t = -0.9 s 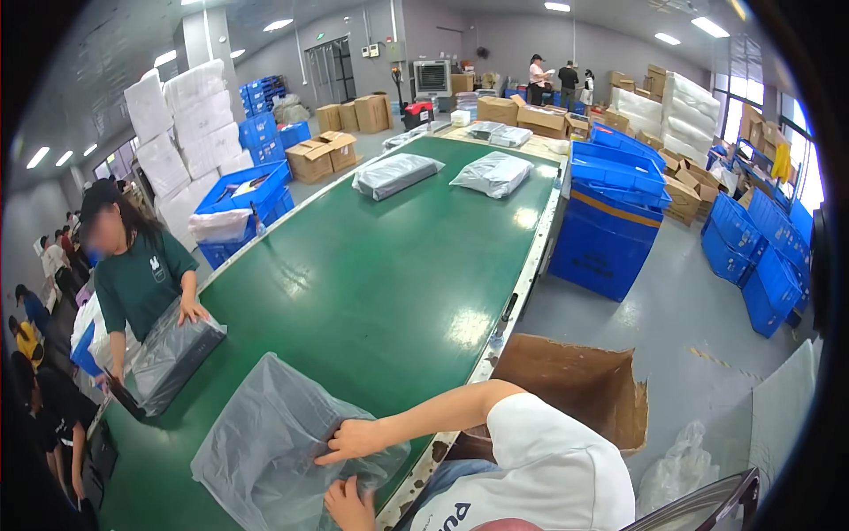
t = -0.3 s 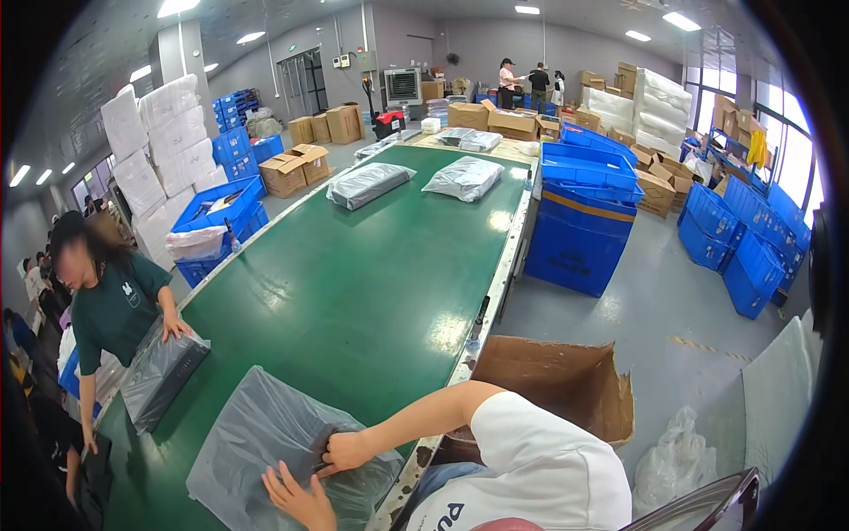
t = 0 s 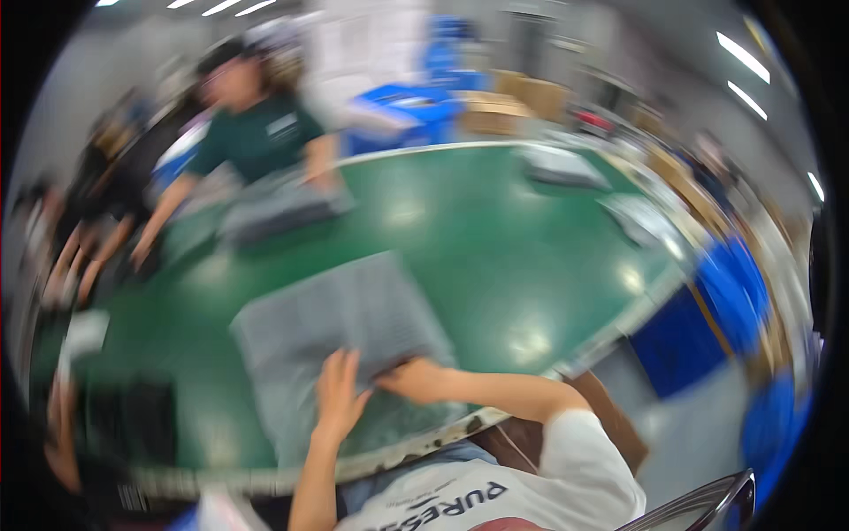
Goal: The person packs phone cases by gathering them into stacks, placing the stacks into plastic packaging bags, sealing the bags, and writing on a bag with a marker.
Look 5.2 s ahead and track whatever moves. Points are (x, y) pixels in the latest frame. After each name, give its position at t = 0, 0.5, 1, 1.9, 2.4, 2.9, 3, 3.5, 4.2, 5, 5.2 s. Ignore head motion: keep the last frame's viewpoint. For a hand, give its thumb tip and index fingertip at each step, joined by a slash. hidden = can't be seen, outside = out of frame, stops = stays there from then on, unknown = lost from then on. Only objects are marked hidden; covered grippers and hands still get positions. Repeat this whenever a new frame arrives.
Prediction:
translucent plastic packaging bag: (338, 348) (338, 348) (338, 348) (338, 348) (338, 348) (338, 348) (383, 354) (394, 346) (403, 338) (410, 335) (413, 332)
stack of black phone cases: (150, 418) (147, 407) (142, 391) (167, 386) (202, 393) (230, 405) (278, 425) (412, 413) (426, 370) hidden hidden
left hand: (363, 390)/(352, 355) (163, 422)/(146, 431) (148, 396)/(154, 397) (207, 400)/(184, 389) (226, 388)/(185, 379) (217, 402)/(210, 388) (260, 424)/(267, 400) (378, 406)/(384, 394) (382, 373)/(381, 322) (410, 389)/(432, 363) (410, 384)/(435, 360)
right hand: (399, 389)/(382, 381) (312, 425)/(296, 418) (164, 381)/(164, 360) (215, 401)/(208, 368) (229, 440)/(230, 405) (431, 402)/(419, 404) (429, 389)/(414, 394) (429, 378)/(418, 352) (431, 387)/(425, 365) (426, 392)/(428, 368) (496, 343)/(485, 342)

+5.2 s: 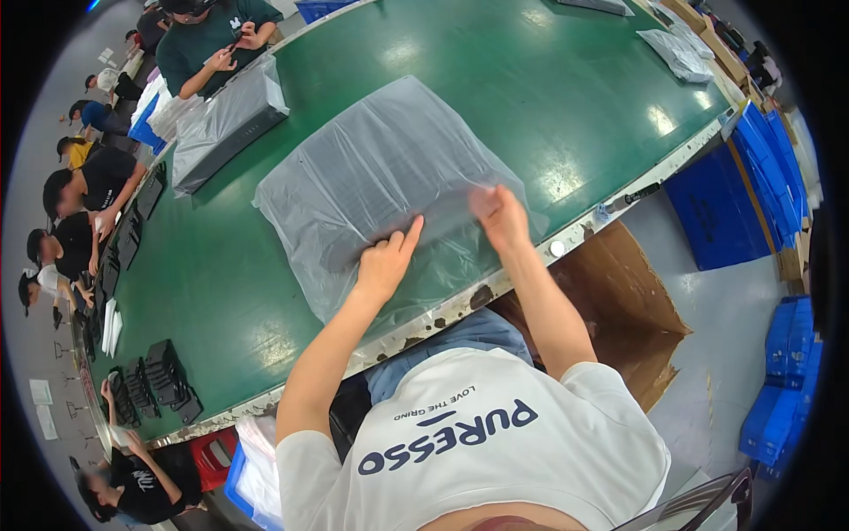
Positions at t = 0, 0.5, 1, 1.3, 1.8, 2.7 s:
translucent plastic packaging bag: (387, 192) (391, 197) (387, 181) (389, 177) (385, 173) (383, 158)
thin adhesive liner strip: hidden hidden (482, 267) (638, 311) hidden hidden
left hand: (399, 252)/(419, 219) (398, 229)/(423, 197) (398, 227)/(421, 191) (407, 226)/(428, 187) (421, 217)/(426, 192) (288, 229)/(308, 232)
right hand: (494, 186)/(480, 186) (488, 255)/(487, 249) (511, 277)/(514, 268) (648, 282)/(650, 276) (505, 183)/(503, 167) (495, 88)/(493, 103)

